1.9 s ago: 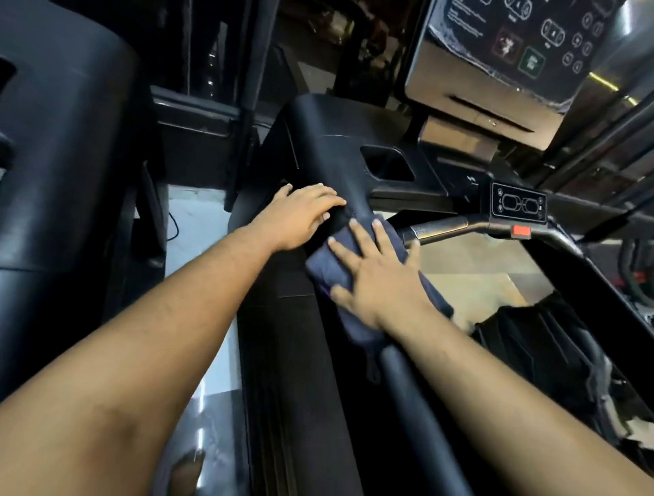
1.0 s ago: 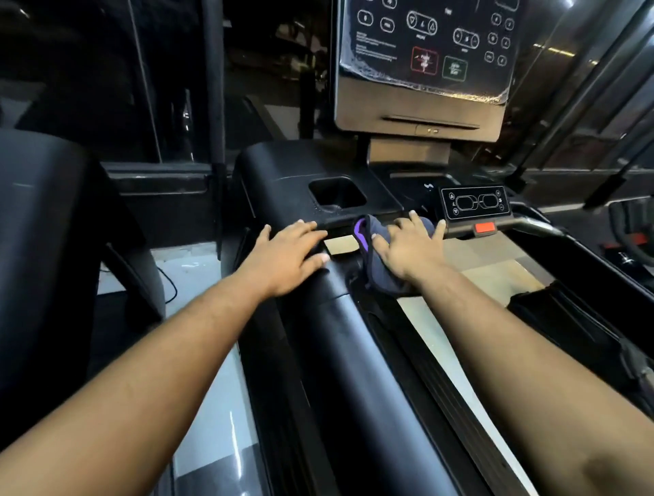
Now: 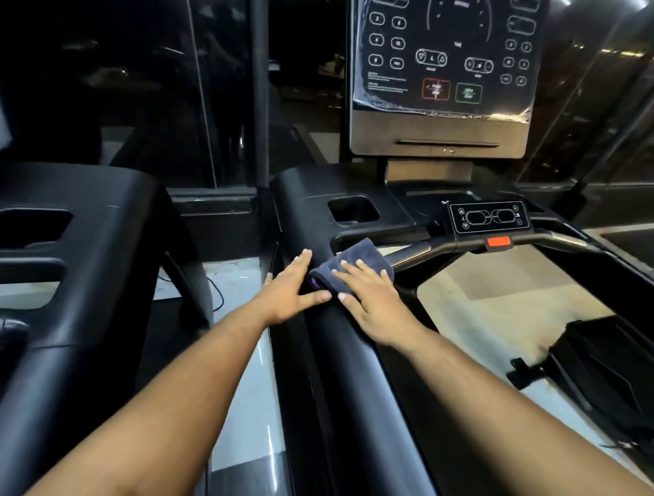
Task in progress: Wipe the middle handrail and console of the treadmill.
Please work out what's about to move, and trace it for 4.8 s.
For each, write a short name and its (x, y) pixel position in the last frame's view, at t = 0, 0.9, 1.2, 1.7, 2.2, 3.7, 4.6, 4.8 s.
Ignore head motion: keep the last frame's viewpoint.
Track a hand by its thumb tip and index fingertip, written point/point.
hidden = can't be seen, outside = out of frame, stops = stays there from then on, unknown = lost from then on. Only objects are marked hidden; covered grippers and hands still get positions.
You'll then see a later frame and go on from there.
dark blue and purple cleaning cloth: (353, 268) (328, 324) (330, 337) (332, 331) (335, 290) (372, 214) (360, 231) (372, 224)
left hand: (331, 292)/(307, 250) (298, 270)/(298, 258) (301, 277)/(300, 263) (302, 284)/(298, 267) (298, 267)/(291, 249) (352, 249)/(321, 216) stops
right hand: (341, 294)/(335, 269) (289, 376)/(302, 350) (295, 401)/(304, 371) (327, 349)/(312, 314) (325, 298)/(313, 274) (358, 203)/(367, 191) (348, 225)/(365, 228) (351, 224)/(359, 213)

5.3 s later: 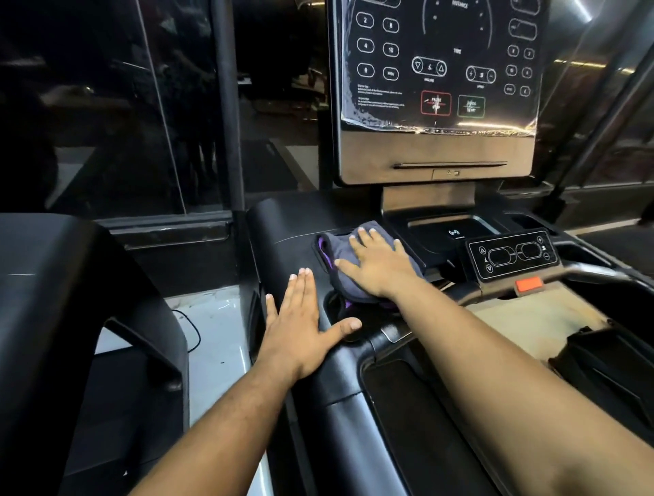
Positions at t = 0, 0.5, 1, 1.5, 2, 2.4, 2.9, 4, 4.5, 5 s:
dark blue and purple cleaning cloth: (366, 264) (390, 256) (331, 277) (320, 312) (363, 387) (392, 441) (386, 470) outside outside outside
left hand: (357, 320)/(308, 268) (355, 318)/(308, 268) (325, 316)/(279, 278) (298, 341)/(264, 303) (342, 382)/(299, 331) (418, 488)/(346, 394) outside/(320, 446) outside outside outside
right hand: (340, 259)/(355, 232) (366, 249)/(390, 225) (304, 287)/(310, 255) (298, 348)/(290, 317) (337, 420)/(344, 351) (378, 490)/(361, 413) outside/(366, 419) outside outside outside

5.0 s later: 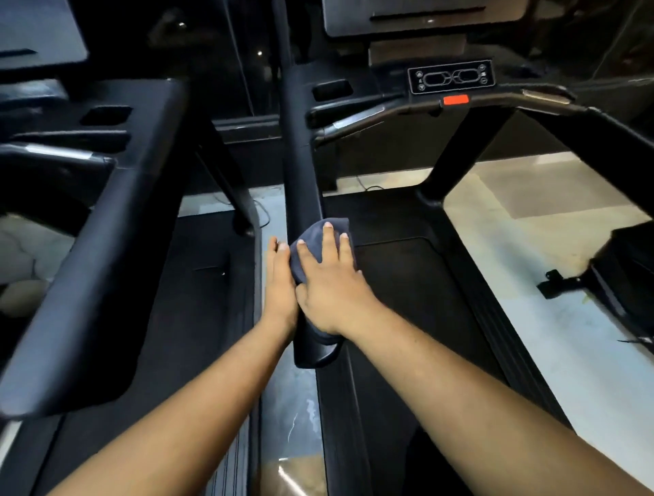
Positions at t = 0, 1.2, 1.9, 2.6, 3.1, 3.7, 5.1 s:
dark blue and purple cleaning cloth: (323, 268) (334, 281) (317, 211) (322, 197) (315, 195) (313, 183) (382, 132)
left hand: (282, 248)/(280, 238) (338, 256)/(312, 252) (353, 243)/(309, 232) (365, 215)/(311, 206) (366, 219)/(314, 206) (363, 221)/(317, 201) (365, 104)/(374, 109)
right hand: (301, 283)/(302, 237) (326, 281)/(339, 251) (312, 194)/(323, 176) (314, 197)/(320, 177) (311, 185)/(322, 175) (314, 160)/(319, 164) (384, 118)/(388, 116)

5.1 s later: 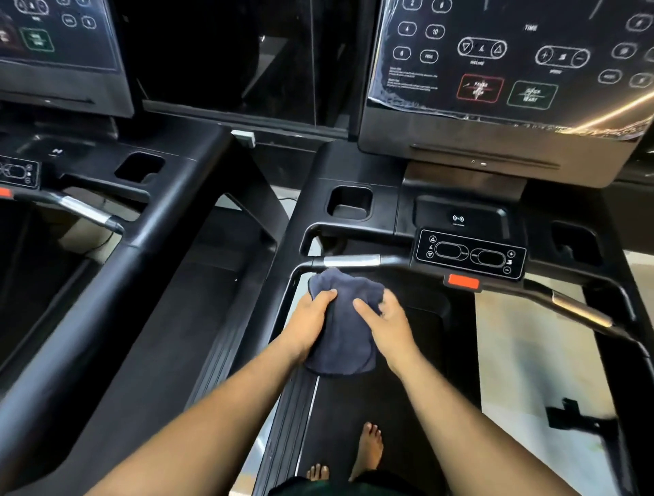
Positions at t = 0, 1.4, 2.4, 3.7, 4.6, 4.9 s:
dark blue and purple cleaning cloth: (343, 322) (333, 262) (343, 263) (343, 259) (479, 320) (550, 316)
left hand: (333, 292)/(344, 294) (313, 261)/(301, 236) (313, 263)/(304, 238) (320, 263)/(309, 242) (470, 286)/(488, 278) (531, 289)/(528, 260)
right hand: (354, 303)/(365, 293) (317, 279)/(323, 253) (335, 288)/(341, 256) (335, 274)/(323, 246) (496, 302)/(497, 296) (567, 300)/(581, 305)

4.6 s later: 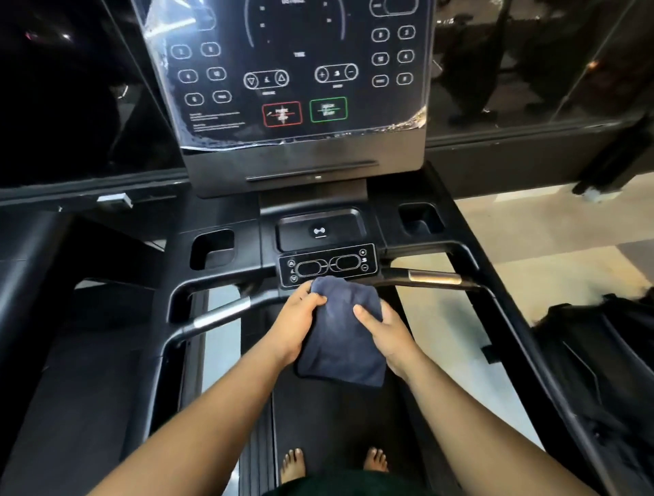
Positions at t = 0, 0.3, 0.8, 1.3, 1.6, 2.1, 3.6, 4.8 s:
dark blue and purple cleaning cloth: (342, 330) (402, 299) (406, 276) (404, 277) (414, 277) (418, 278) (425, 276) (420, 234)
left hand: (323, 302)/(336, 289) (379, 282)/(369, 257) (388, 252)/(377, 242) (389, 260)/(382, 237) (391, 261)/(381, 236) (392, 262)/(380, 233) (393, 263)/(382, 234) (398, 216)/(394, 205)
right hand: (352, 307)/(356, 298) (410, 280)/(425, 279) (372, 297)/(392, 260) (389, 294)/(398, 267) (397, 300)/(404, 271) (408, 298)/(414, 270) (401, 296)/(417, 266) (405, 233)/(406, 219)

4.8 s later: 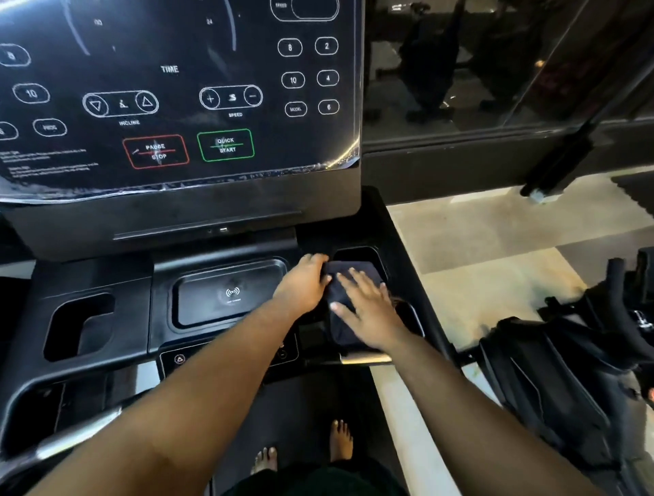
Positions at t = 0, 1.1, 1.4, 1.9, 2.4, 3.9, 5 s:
dark blue and purple cleaning cloth: (355, 301) (365, 296) (350, 264) (378, 295) (366, 297) (368, 297) (371, 291)
left hand: (329, 276)/(326, 258) (333, 271)/(304, 249) (329, 269)/(301, 242) (340, 286)/(311, 258) (336, 277)/(312, 257) (334, 274)/(316, 256) (347, 277)/(325, 262)
right hand: (334, 304)/(341, 275) (340, 313)/(340, 280) (319, 269)/(321, 238) (349, 293)/(363, 272) (330, 279)/(347, 291) (335, 304)/(353, 284) (351, 290)/(354, 284)

